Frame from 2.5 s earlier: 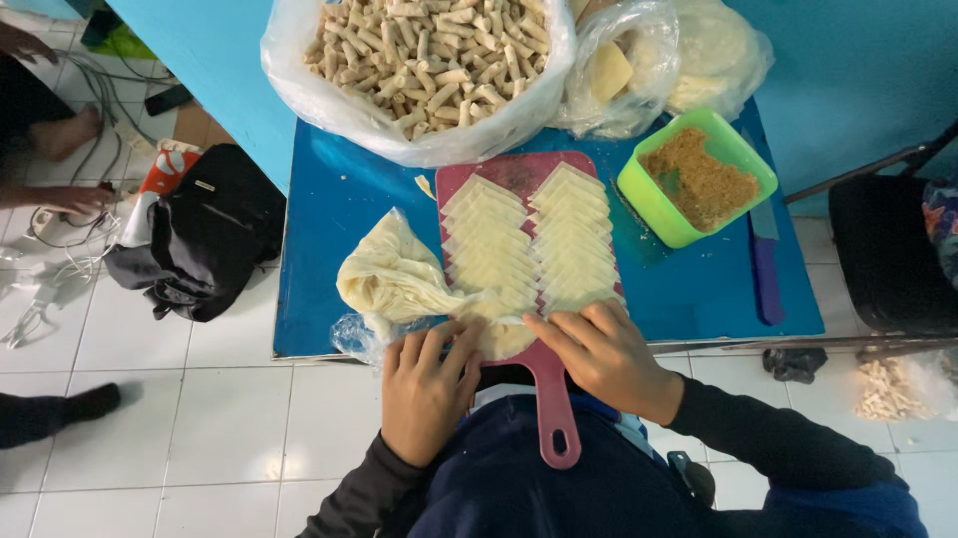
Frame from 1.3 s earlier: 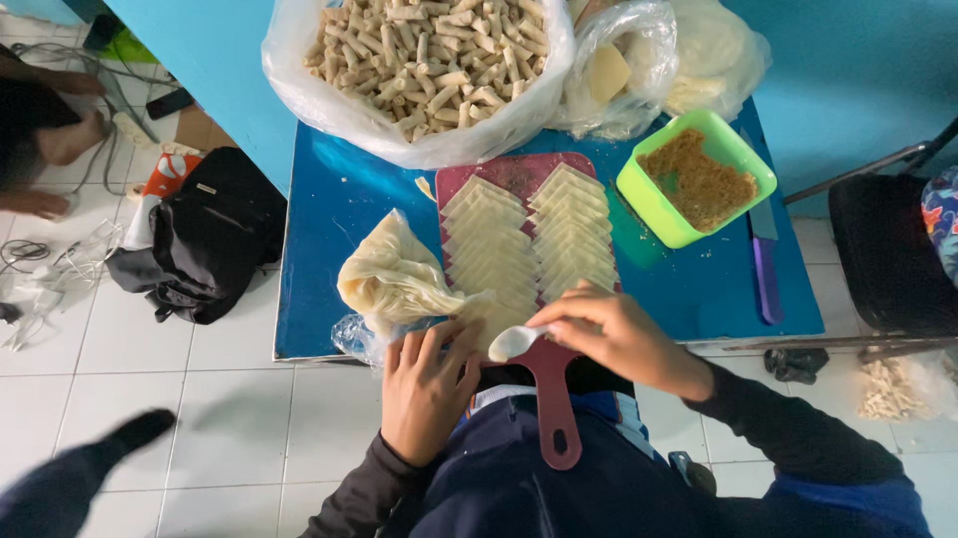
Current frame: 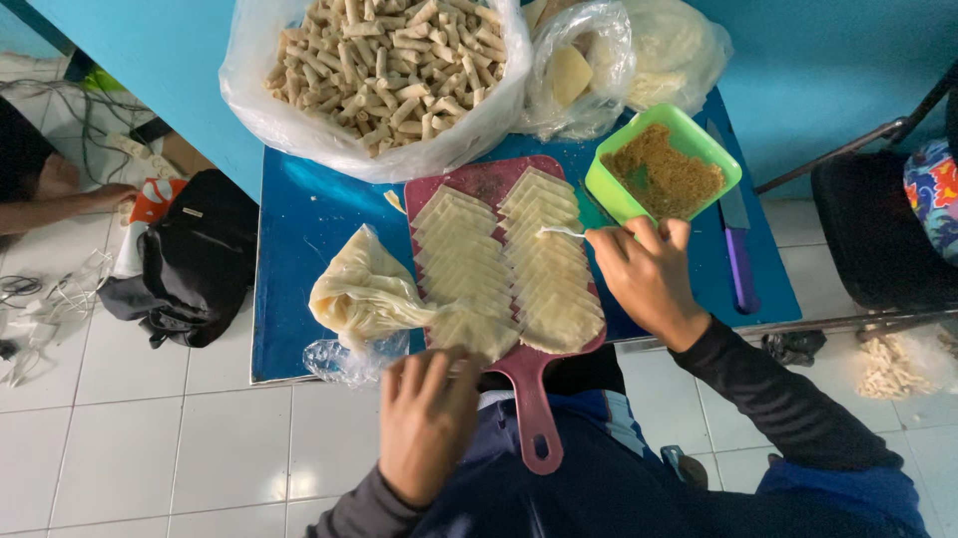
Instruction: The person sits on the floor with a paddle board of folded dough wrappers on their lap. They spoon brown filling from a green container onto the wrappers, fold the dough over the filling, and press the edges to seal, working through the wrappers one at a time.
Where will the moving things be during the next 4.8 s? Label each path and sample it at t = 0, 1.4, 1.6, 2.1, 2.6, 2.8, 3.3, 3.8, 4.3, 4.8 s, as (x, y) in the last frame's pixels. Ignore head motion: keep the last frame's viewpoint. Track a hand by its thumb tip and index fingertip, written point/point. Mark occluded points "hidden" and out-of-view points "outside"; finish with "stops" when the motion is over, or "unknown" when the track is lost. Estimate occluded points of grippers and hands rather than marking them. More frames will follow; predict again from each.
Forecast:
white plastic spoon: (566, 232) (582, 227) (580, 235) (575, 211) (569, 214) (584, 210) (565, 198) (561, 172) (558, 178) (556, 180)
left hand: (471, 384)/(474, 354) (545, 387)/(556, 343) (547, 386)/(557, 343) (549, 386)/(559, 345) (547, 388)/(560, 346) (549, 388)/(559, 347) (546, 388)/(556, 350) (544, 391)/(554, 349) (540, 389)/(552, 348) (539, 383)/(549, 345)
right hand: (597, 246)/(593, 236) (606, 229)/(607, 222) (602, 233)/(602, 228) (605, 214)/(603, 206) (589, 230)/(595, 226) (619, 227)/(616, 217) (597, 203)/(597, 201) (593, 182)/(592, 181) (586, 191)/(586, 192) (584, 193)/(583, 195)

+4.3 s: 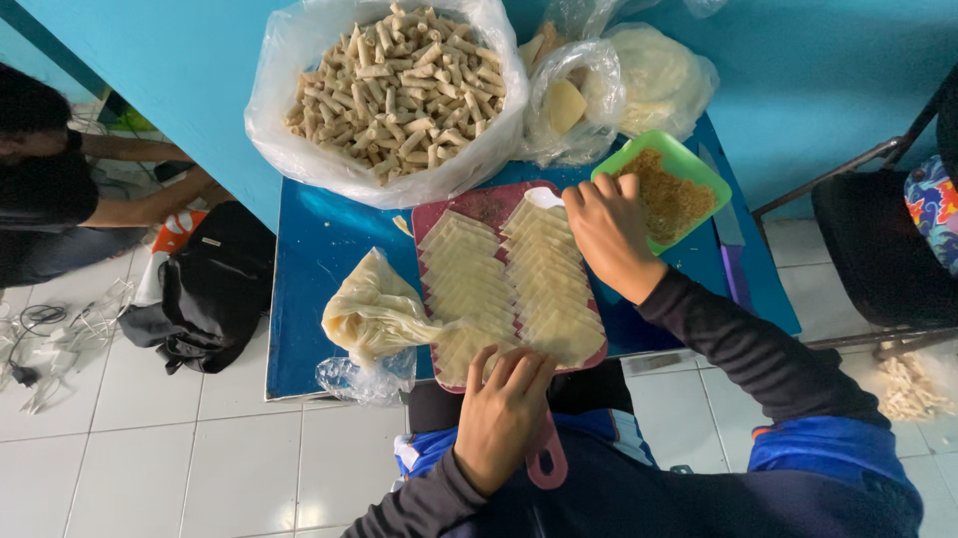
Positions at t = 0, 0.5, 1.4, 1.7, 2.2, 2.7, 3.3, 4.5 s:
white plastic spoon: (551, 199) (550, 200) (554, 206) (551, 222) (548, 195) (561, 223) (556, 215) (360, 233)
left hand: (541, 396)/(551, 356) (540, 391)/(548, 353) (536, 393)/(546, 355) (536, 389)/(544, 352) (536, 394)/(544, 355) (533, 392)/(541, 354) (534, 386)/(543, 352) (518, 412)/(524, 365)
right hand: (577, 210)/(577, 210) (576, 212)/(575, 214) (577, 218)/(577, 218) (567, 229)/(572, 231) (567, 201)/(570, 205) (585, 224)/(586, 226) (575, 218)/(573, 219) (369, 236)/(367, 233)

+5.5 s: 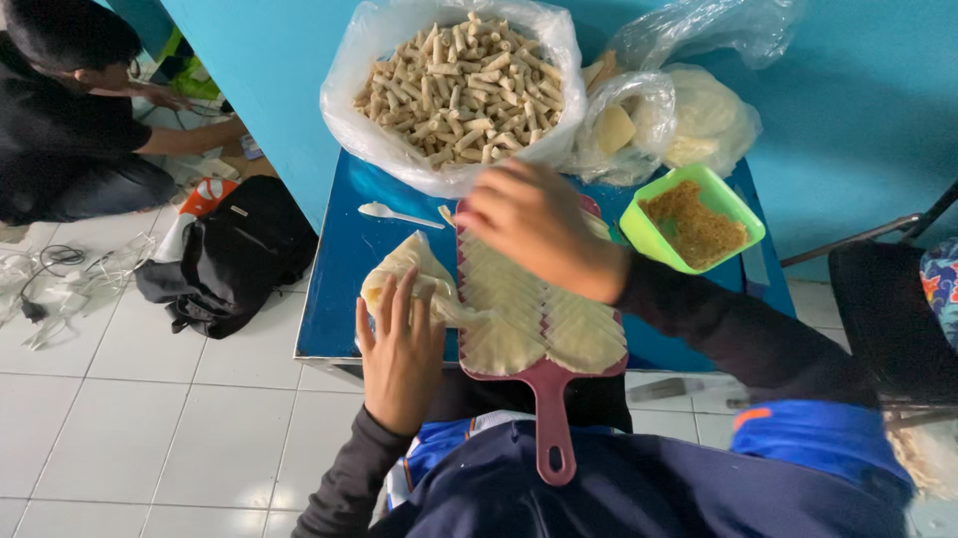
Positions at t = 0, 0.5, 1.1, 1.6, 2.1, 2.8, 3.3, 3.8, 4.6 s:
plastic bag of pale paste: (407, 287) (426, 279) (416, 279) (409, 278) (437, 262) (421, 283) stops
green container of brown filling: (692, 221) (685, 228) (682, 235) (678, 235) stops
clear plastic bag for brown filling: (669, 37) (669, 37) (669, 37) (669, 37) (669, 37) hidden hidden (692, 146) (673, 144)
left hand: (436, 326)/(427, 293) (468, 326)/(452, 302) (414, 285)/(402, 282) (402, 281)/(393, 279) (479, 273)/(478, 251) (594, 162)/(595, 140) (647, 222)/(627, 183) (569, 230)/(571, 240) (481, 61)/(489, 88)
right hand: (465, 222)/(483, 215) (750, 233)/(749, 226) (766, 232)/(768, 232) (751, 251)/(753, 248) (763, 128)/(776, 116) unknown

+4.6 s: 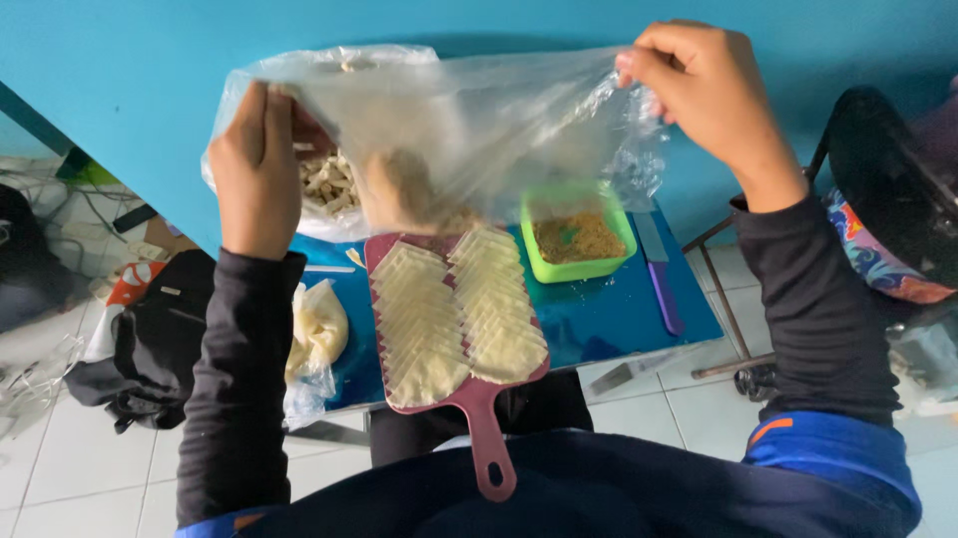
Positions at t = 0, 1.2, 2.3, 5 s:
clear plastic bag for brown filling: (472, 138) (538, 144) (541, 130) (601, 138)
left hand: (283, 90)/(307, 116) (494, 16)/(487, 24) (473, 178)/(464, 178) unknown
right hand: (626, 59)/(631, 78) (567, 167)/(574, 74) (570, 76)/(555, 39) (637, 107)/(614, 86)

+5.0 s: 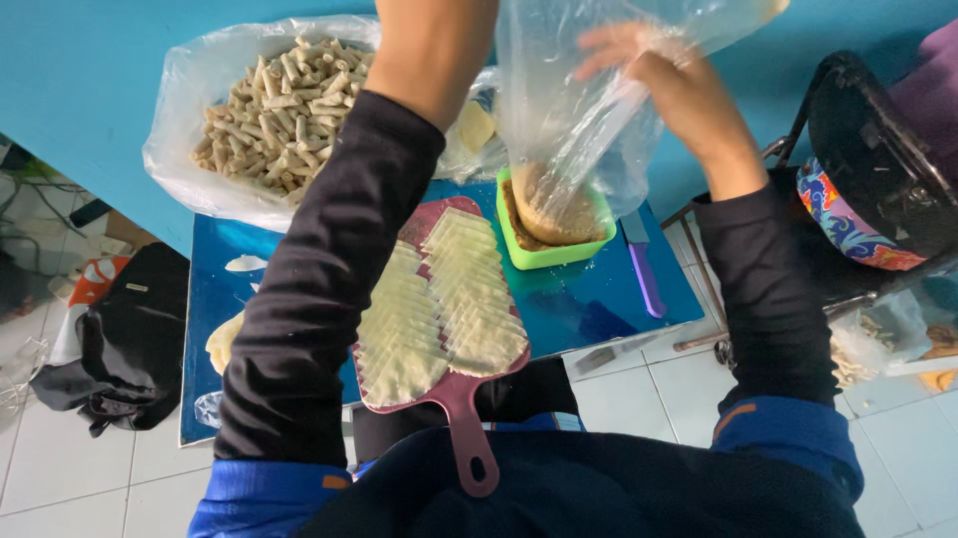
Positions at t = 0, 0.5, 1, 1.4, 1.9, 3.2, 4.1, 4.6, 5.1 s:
clear plastic bag for brown filling: (576, 112) (598, 112) (611, 102) (618, 104) (616, 106) (638, 113) (643, 114) (594, 94) (545, 74)
right hand: (613, 76)/(589, 53) (554, 78)/(547, 86) (603, 29)/(577, 61) (610, 46)/(588, 70) (589, 74)/(572, 107) (610, 56)/(586, 80) (639, 42)/(616, 71) unknown

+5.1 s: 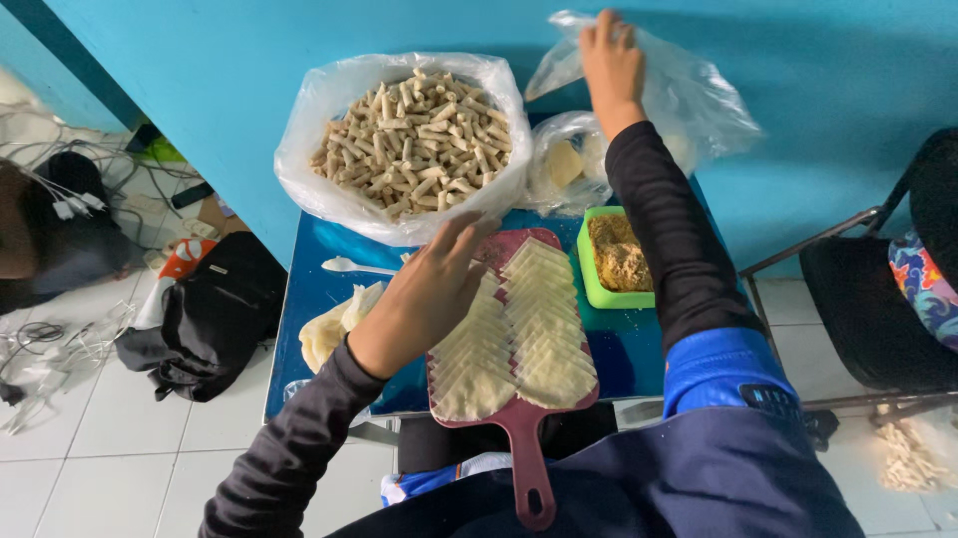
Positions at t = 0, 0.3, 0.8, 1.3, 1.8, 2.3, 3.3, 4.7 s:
clear plastic bag for brown filling: (691, 147) (662, 135) stops
left hand: (481, 272)/(490, 222) (474, 303)/(489, 256) (447, 369)/(453, 334) (489, 397)/(492, 372) (536, 407)/(521, 386) (546, 406)/(515, 381) (541, 396)/(536, 374) (556, 402)/(537, 371)

